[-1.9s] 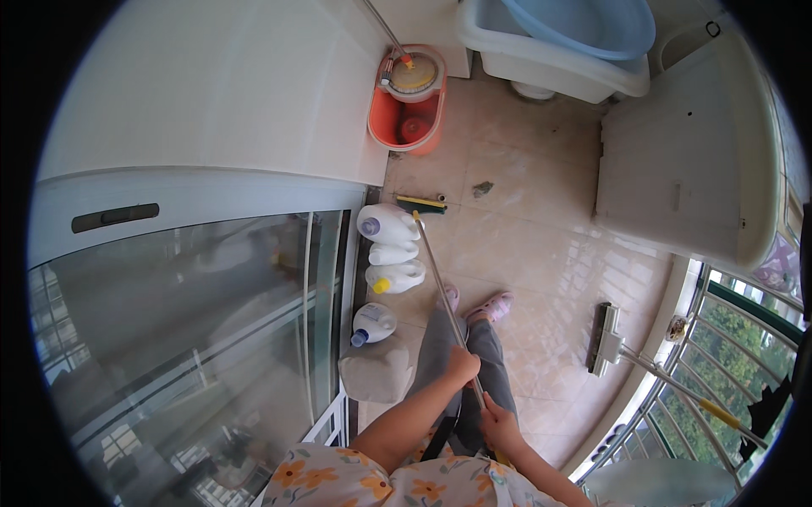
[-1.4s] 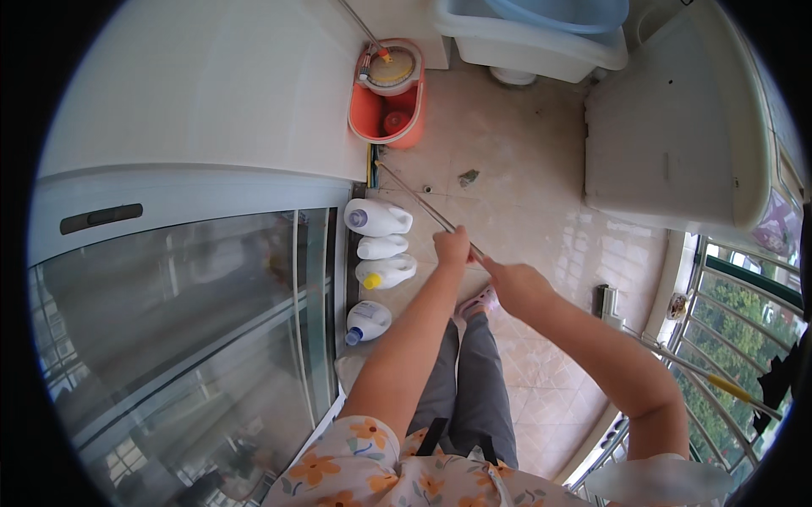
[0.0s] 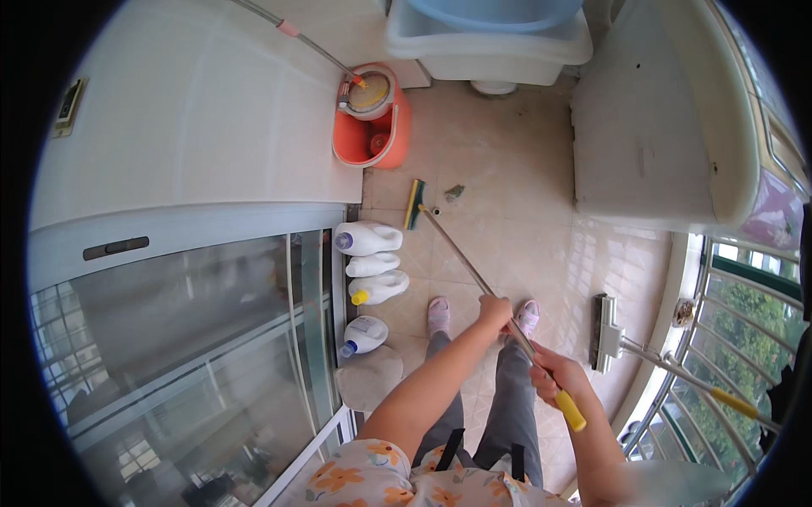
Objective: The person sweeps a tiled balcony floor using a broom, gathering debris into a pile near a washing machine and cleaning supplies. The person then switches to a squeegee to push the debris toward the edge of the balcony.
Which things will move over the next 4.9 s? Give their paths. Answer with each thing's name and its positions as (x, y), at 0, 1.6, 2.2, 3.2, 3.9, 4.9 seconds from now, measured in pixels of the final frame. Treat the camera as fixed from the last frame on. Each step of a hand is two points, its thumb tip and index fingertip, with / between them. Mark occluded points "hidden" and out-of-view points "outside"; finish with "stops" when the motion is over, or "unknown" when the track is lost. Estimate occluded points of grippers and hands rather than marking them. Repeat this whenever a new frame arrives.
green and yellow broom with thin metal handle: (467, 264) (452, 242) (459, 227) (504, 186) (529, 174) (536, 281)
left hand: (501, 298)/(495, 300) (485, 273)/(484, 278) (482, 263)/(476, 268) (521, 229)/(515, 231) (538, 223)/(525, 215) (549, 328)/(544, 301)
right hand: (532, 353)/(522, 338) (526, 301)/(513, 294) (525, 298)/(515, 290) (554, 280)/(542, 269) (565, 275)/(557, 266) (580, 386)/(578, 389)

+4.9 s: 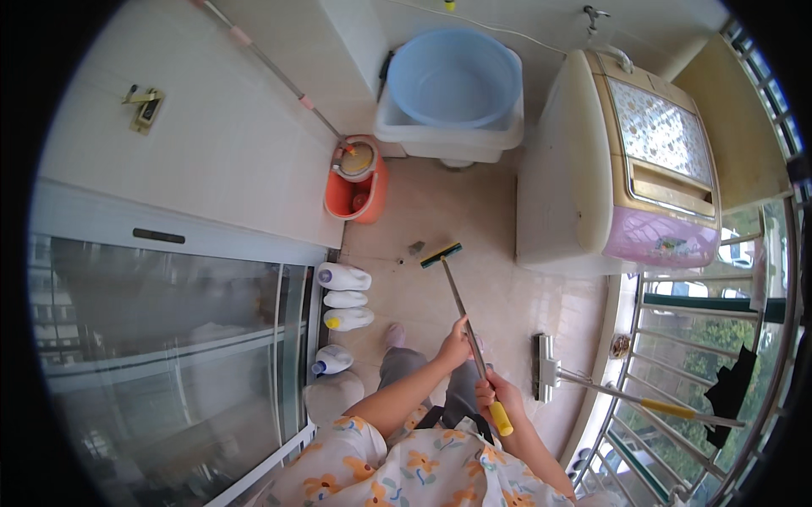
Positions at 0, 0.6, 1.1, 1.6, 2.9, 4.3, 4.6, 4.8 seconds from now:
green and yellow broom with thin metal handle: (458, 302) (317, 172) (271, 88) (285, 83) (282, 91) stops
white squeegee mop with yellow grip: (624, 395) (624, 395) (624, 395) (624, 395) (624, 395) (624, 395) (618, 407) (596, 439)
left hand: (472, 338)/(470, 321) (314, 165)/(320, 152) (245, 53)/(246, 55) (255, 50)/(256, 54) (257, 64)/(254, 73) (385, 444)/(387, 439) (405, 454)/(407, 453) (408, 460)/(411, 459)
right hand: (488, 372)/(486, 373) (381, 301)/(366, 296) (410, 327)/(404, 323) (413, 339)/(409, 335) (421, 351)/(416, 346) (691, 408)/(696, 404) (656, 441)/(659, 436) (604, 489)/(606, 485)

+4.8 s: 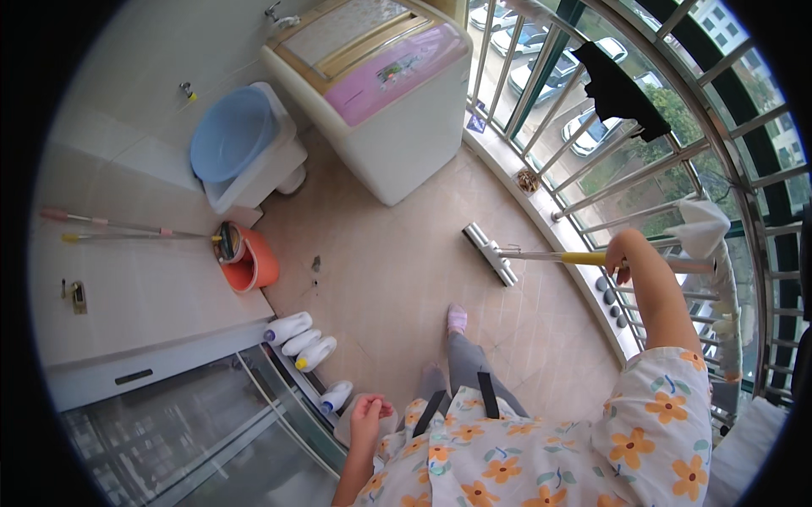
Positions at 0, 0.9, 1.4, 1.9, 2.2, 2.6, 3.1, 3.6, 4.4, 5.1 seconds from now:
white squeegee mop with yellow grip: (568, 257) (511, 368) (531, 407) (539, 450) (509, 412) (437, 345) (409, 331) (311, 258) (348, 317) (347, 315)
left hand: (378, 401)/(381, 399) (507, 401)/(506, 405) (545, 420)/(544, 422) (553, 458)/(550, 459) (523, 420)/(516, 419) (445, 353)/(446, 355) (411, 338)/(403, 338) (315, 266)/(309, 269) (359, 332)/(355, 333) (362, 321)/(360, 321)
right hand: (611, 280)/(613, 277) (521, 423)/(518, 425) (569, 494)/(565, 496) outside (561, 484)/(558, 486) (480, 428)/(476, 427) (437, 416)/(433, 415) (330, 318)/(325, 314) (388, 390)/(384, 382) (397, 362)/(393, 356)

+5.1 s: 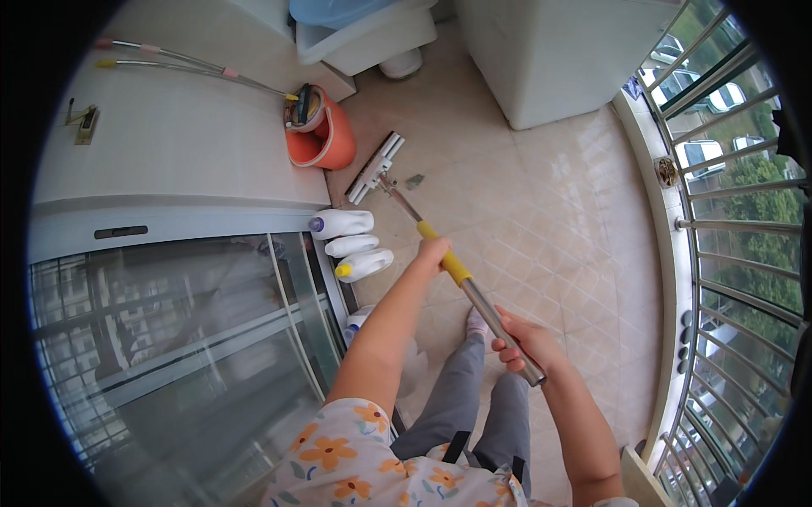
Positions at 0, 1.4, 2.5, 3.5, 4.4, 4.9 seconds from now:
white squeegee mop with yellow grip: (426, 231) (485, 325) (550, 393) (515, 304) (432, 161) (454, 175)
left hand: (451, 244)/(446, 243) (506, 335)/(501, 335) (561, 411)/(551, 408) (534, 339)/(511, 332) (450, 194)/(430, 190) (476, 217)/(456, 205)
right hand: (505, 320)/(494, 307) (555, 446)/(547, 427) outside/(591, 491) (548, 461)/(533, 463) (449, 286)/(462, 266) (493, 313)/(493, 294)

